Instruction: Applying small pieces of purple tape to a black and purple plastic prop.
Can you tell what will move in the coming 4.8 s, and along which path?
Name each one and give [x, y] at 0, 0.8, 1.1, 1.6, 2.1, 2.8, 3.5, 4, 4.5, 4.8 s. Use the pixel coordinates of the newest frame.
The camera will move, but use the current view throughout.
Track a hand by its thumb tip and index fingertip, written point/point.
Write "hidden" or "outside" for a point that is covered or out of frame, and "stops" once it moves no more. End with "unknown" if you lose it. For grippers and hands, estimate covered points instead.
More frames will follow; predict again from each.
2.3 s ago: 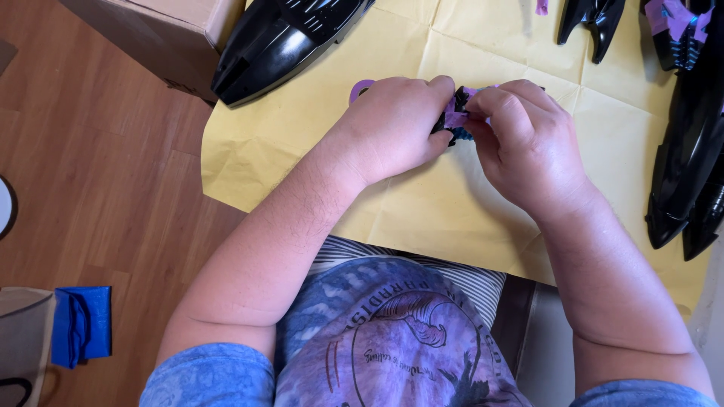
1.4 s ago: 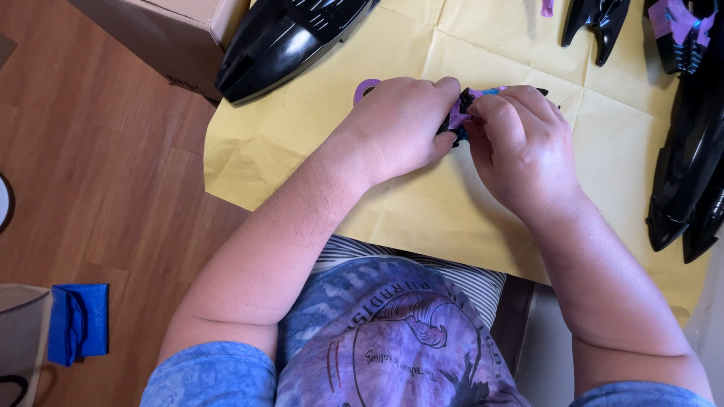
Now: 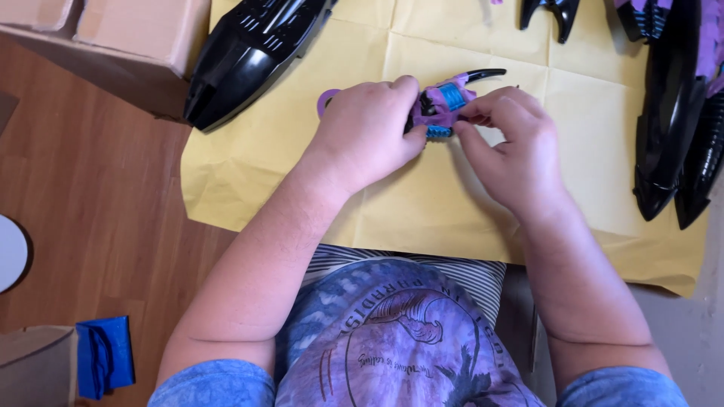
black pronged prop with purple tape: [430, 113] [434, 112] [432, 117] [439, 106] [436, 107] [436, 107] [436, 107] [436, 107] [442, 104] [435, 116]
purple tape roll: [328, 104] [328, 104] [328, 104] [328, 104] [326, 113] [428, 184] [435, 187] [401, 166] [318, 112] [318, 112]
small purple tape piece: hidden hidden hidden hidden hidden hidden hidden hidden [501, 102] [508, 120]
left hand: [420, 129]/[402, 115] [428, 125]/[406, 115] [424, 124]/[410, 112] [430, 123]/[414, 103] [340, 131]/[334, 118] [453, 208]/[433, 192] [469, 216]/[441, 195] [415, 175]/[395, 176] [436, 166]/[422, 90] [391, 142]/[407, 96]
right hand: [459, 119]/[465, 111] [442, 113]/[460, 107] [457, 108]/[459, 103] [469, 113]/[468, 103] [482, 160]/[482, 152] [450, 204]/[446, 207] [451, 196]/[460, 186] [438, 231]/[441, 236] [501, 105]/[518, 69] [511, 113]/[517, 109]

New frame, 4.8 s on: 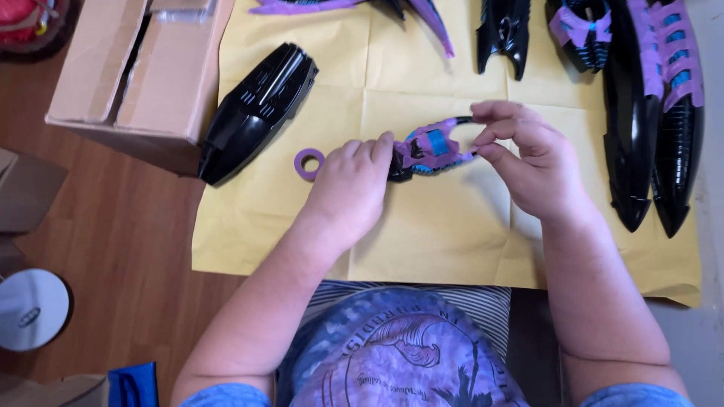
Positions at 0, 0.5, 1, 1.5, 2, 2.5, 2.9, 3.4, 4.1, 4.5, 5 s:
black pronged prop with purple tape: [412, 153] [415, 152] [421, 153] [420, 155] [419, 155] [419, 157] [420, 157] [421, 157] [424, 141] stops
purple tape roll: [309, 164] [309, 164] [309, 164] [309, 164] [309, 164] [309, 164] [309, 164] [309, 164] [318, 162] [317, 161] [389, 234]
small purple tape piece: [472, 151] [423, 165] [426, 161] [422, 159] [419, 160] [419, 160] [422, 160] [423, 160] hidden hidden hidden
left hand: [376, 179]/[385, 139] [417, 169]/[411, 168] [412, 159]/[402, 165] [409, 159]/[400, 164] [407, 159]/[397, 166] [408, 158]/[396, 160] [409, 156]/[404, 153] [422, 168]/[406, 156] [313, 163]/[325, 156] [325, 173]/[318, 167] [399, 251]/[394, 240]
right hand: [474, 145]/[477, 141] [430, 160]/[426, 142] [448, 147]/[438, 136] [425, 157]/[429, 137] [420, 152]/[427, 137] [424, 150]/[429, 138] [420, 159]/[429, 138] [434, 140]/[431, 135] [524, 174]/[520, 159] [492, 192]/[490, 184] [421, 239]/[422, 239]

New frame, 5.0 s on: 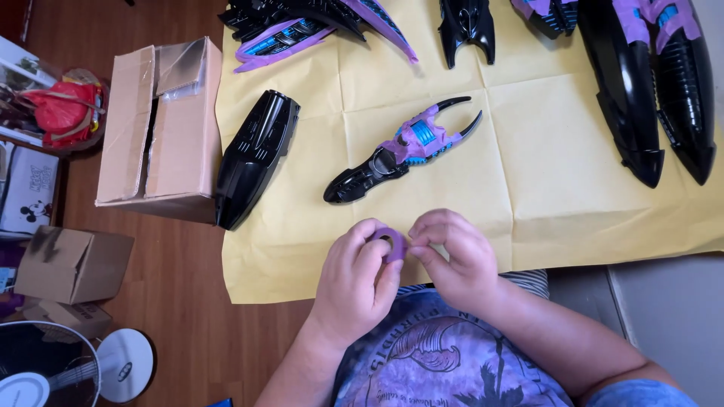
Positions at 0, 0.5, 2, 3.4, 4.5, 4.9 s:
black pronged prop with purple tape: [398, 151] [398, 151] [417, 142] [392, 144] [392, 142] [421, 170]
purple tape roll: [387, 244] [394, 253] [309, 181] stops
small purple tape piece: hidden hidden [514, 184] [439, 127] [448, 148] [456, 149]
left hand: [395, 259]/[389, 249] [406, 264]/[391, 265] [412, 153]/[405, 132] [414, 131]/[389, 149] [390, 159]/[393, 131] [350, 197]/[295, 165]
right hand: [414, 243]/[416, 243] [416, 262]/[408, 254] [516, 187]/[518, 178] [443, 120]/[445, 99] [454, 184]/[477, 113] [486, 173]/[460, 100]

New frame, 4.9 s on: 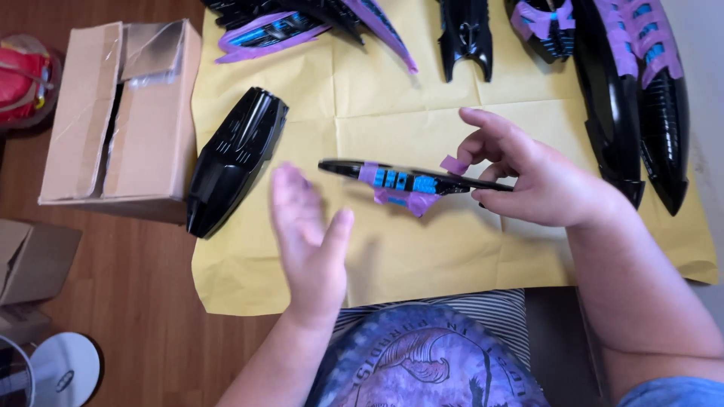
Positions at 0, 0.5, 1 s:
black pronged prop with purple tape: [419, 185] [421, 206] [432, 205]
small purple tape piece: [454, 165] [441, 183] [439, 185]
left hand: [344, 213]/[282, 171] [405, 211]/[380, 216] [431, 246]/[414, 187]
right hand: [482, 192]/[464, 115] [477, 204]/[429, 135] [472, 206]/[429, 139]

